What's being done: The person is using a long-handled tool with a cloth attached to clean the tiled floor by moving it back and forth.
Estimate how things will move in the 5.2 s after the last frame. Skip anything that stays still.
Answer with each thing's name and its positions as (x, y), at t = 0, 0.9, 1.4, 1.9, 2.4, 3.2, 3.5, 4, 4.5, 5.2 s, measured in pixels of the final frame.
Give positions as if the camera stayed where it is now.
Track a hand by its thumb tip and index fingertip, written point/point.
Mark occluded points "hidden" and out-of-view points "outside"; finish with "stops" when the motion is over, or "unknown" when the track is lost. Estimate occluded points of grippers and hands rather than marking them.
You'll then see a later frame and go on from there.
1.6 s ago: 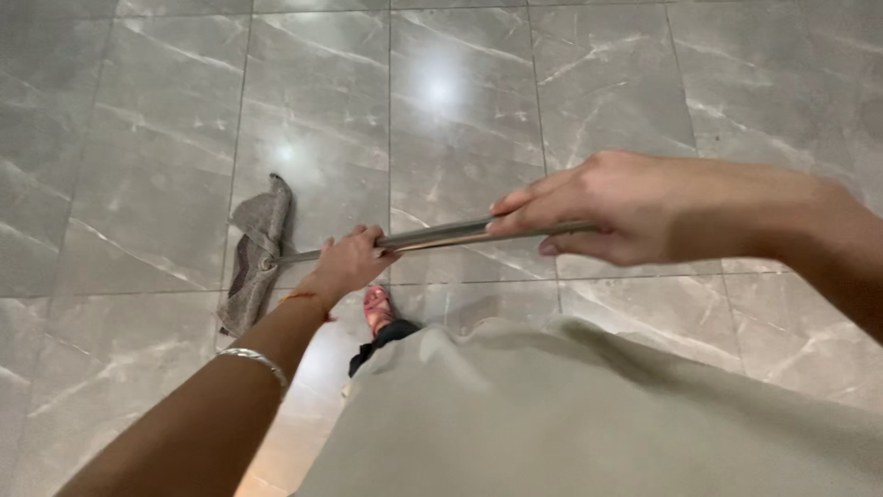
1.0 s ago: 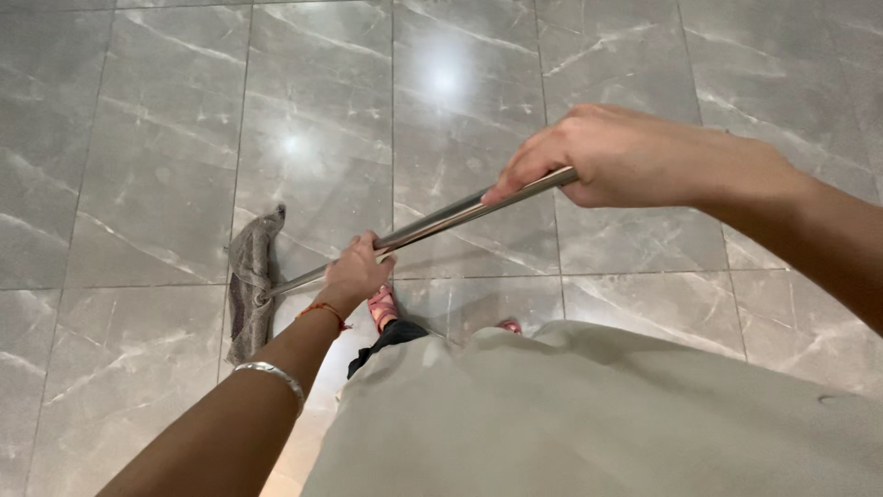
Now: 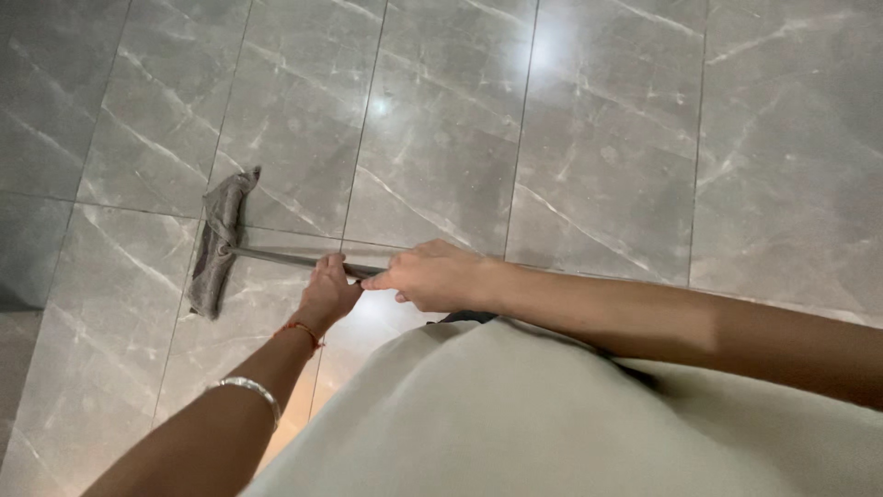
metal-handled mop with grey cloth: (276, 257) (322, 367) (284, 396) (278, 455) (93, 376) (104, 344) (56, 328) (94, 306) (23, 232) (36, 187)
left hand: (364, 283)/(339, 256) (410, 368)/(389, 329) (352, 394)/(361, 358) (367, 377)/(359, 351) (240, 411)/(233, 396) (201, 397)/(204, 396) (184, 424)/(187, 429) (176, 398)/(181, 402) (151, 349)/(158, 359) (128, 283)/(135, 293)
right hand: (405, 297)/(369, 290) (515, 448)/(455, 422) (429, 481)/(393, 447) outside/(426, 471) (203, 445)/(203, 408) (286, 385)/(311, 387) (197, 352)/(207, 362) (276, 320)/(312, 332) (160, 247)/(185, 259) (198, 182)/(229, 203)

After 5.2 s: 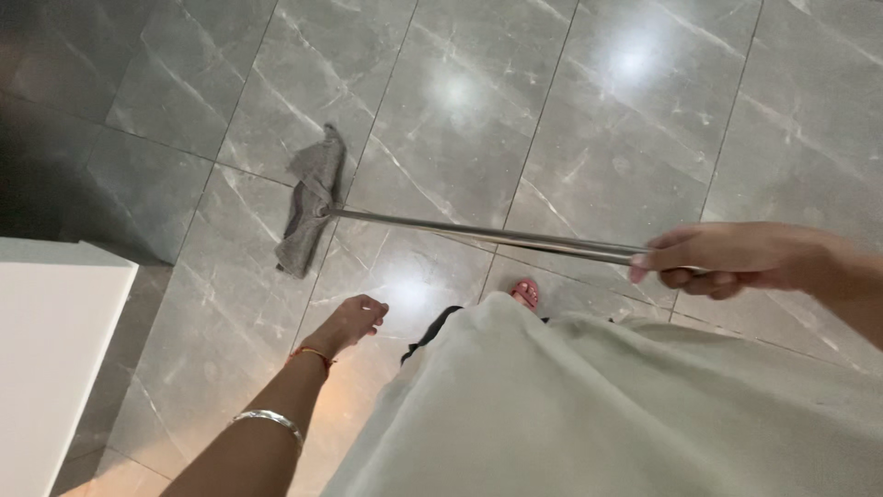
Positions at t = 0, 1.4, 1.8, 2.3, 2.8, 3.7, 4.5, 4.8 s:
metal-handled mop with grey cloth: (400, 222) (117, 162) (175, 179) (105, 159) (176, 203) (311, 280) (253, 206) (329, 242)
left hand: (388, 308)/(381, 315) (187, 272)/(191, 280) (229, 251)/(233, 258) (217, 266)/(220, 275) (278, 236)/(262, 189) (428, 307)/(423, 298) (328, 253)/(313, 222) (415, 267)/(403, 254)
right hand: (626, 262)/(636, 286) (255, 194)/(261, 205) (354, 207)/(374, 230) (225, 188)/(245, 181) (262, 227)/(249, 215) (402, 370)/(406, 341) (319, 270)/(305, 245) (450, 315)/(419, 293)

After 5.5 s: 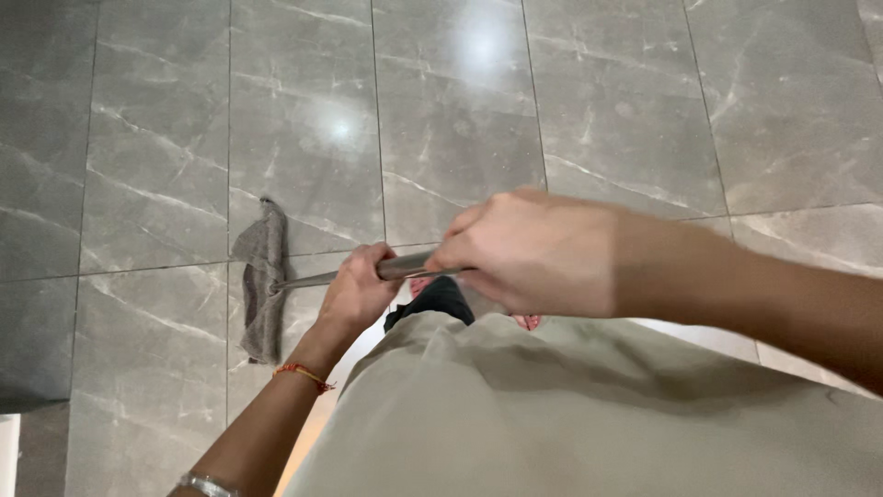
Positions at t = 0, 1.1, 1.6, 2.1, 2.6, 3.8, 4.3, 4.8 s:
metal-handled mop with grey cloth: (312, 280) (383, 136) (527, 100) (702, 179) (582, 109) (526, 92) (676, 260) (573, 163)
left hand: (401, 268)/(393, 265) (482, 148)/(437, 111) (564, 162)/(564, 124) (748, 305)/(748, 256) (608, 212)/(603, 145) (510, 194)/(497, 182) (661, 265)/(708, 282) (575, 200)/(597, 216)
right hand: (477, 277)/(450, 287) (528, 100)/(551, 106) (641, 151)/(657, 169) outside (675, 185)/(674, 220) (545, 137)/(553, 149) (728, 330)/(756, 364) (599, 235)/(622, 262)

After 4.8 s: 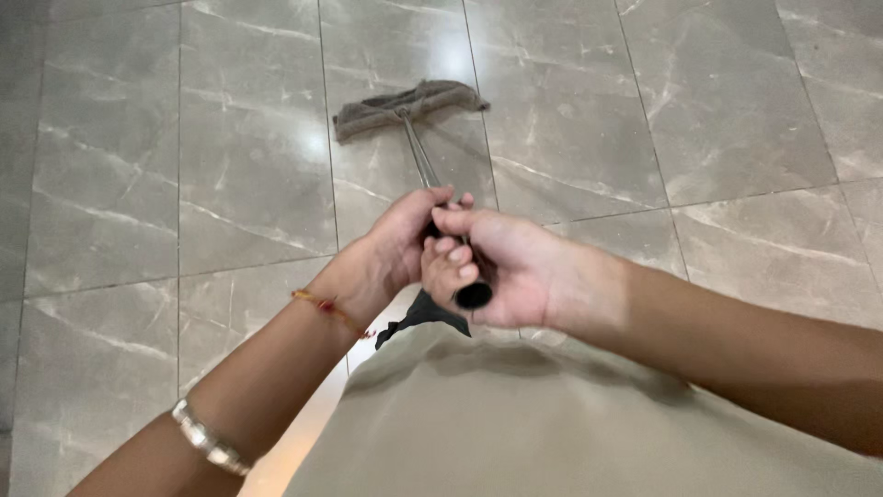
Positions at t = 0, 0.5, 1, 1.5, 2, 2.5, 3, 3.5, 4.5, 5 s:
metal-handled mop with grey cloth: (418, 152) (353, 7) (362, 6) (418, 98) (523, 219) (519, 165) outside outside (673, 185) (710, 220)
left hand: (447, 191)/(465, 205) (376, 48)/(385, 59) (386, 66)/(398, 77) (455, 135)/(462, 132) (513, 220)/(519, 240) (513, 218)/(520, 203) (495, 21)/(502, 33) (478, 24)/outside (643, 247)/(640, 231) (662, 291)/(655, 265)
right hand: (434, 218)/(444, 242) (362, 41)/(372, 46) (403, 60)/(400, 75) (460, 159)/(448, 152) (626, 342)/(604, 349) (612, 274)/(570, 242) (510, 14)/outside outside (863, 324)/(811, 319) (842, 355)/(837, 329)

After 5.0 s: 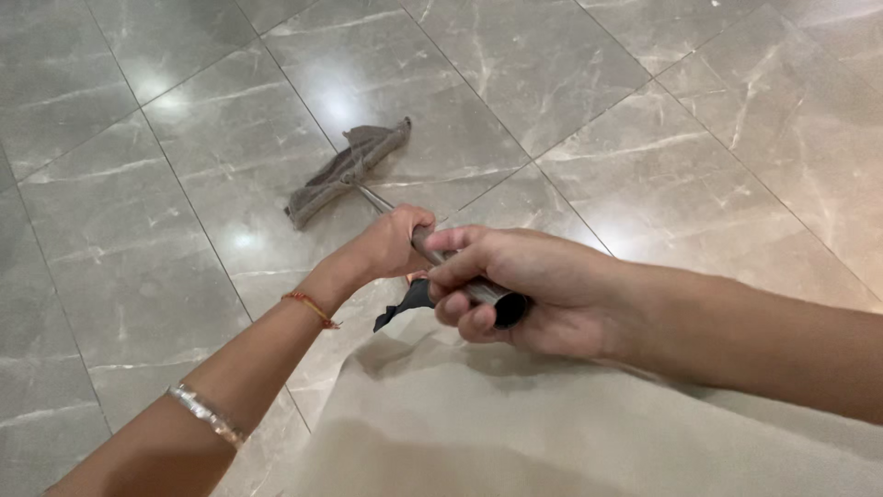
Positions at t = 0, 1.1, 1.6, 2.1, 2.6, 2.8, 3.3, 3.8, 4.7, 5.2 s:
metal-handled mop with grey cloth: (377, 202) outside outside outside outside outside outside outside outside outside
left hand: (432, 263)/(413, 245) (287, 36)/(284, 29) (249, 30)/(245, 30) (379, 41)/(378, 28) (388, 14)/(392, 17) (431, 22)/(429, 3) outside outside outside outside
right hand: (441, 278)/(434, 258) (230, 3)/outside outside outside outside outside outside outside outside outside

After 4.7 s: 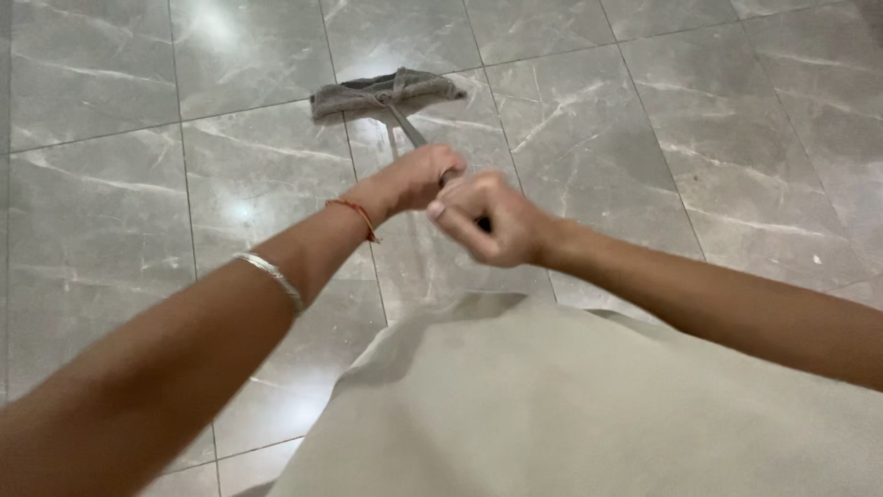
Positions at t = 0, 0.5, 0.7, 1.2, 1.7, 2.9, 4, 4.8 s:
metal-handled mop with grey cloth: (408, 128) (430, 126) (443, 123) (514, 122) (674, 128) (760, 245) outside outside
left hand: (456, 196)/(444, 194) (481, 205)/(476, 200) (498, 191)/(489, 189) (562, 195)/(549, 191) (715, 157)/(695, 166) (715, 290)/(712, 289) outside outside
right hand: (436, 211)/(477, 233) (476, 226)/(515, 249) (497, 206)/(544, 240) (581, 215)/(614, 240) (866, 142)/(880, 198) outside outside outside

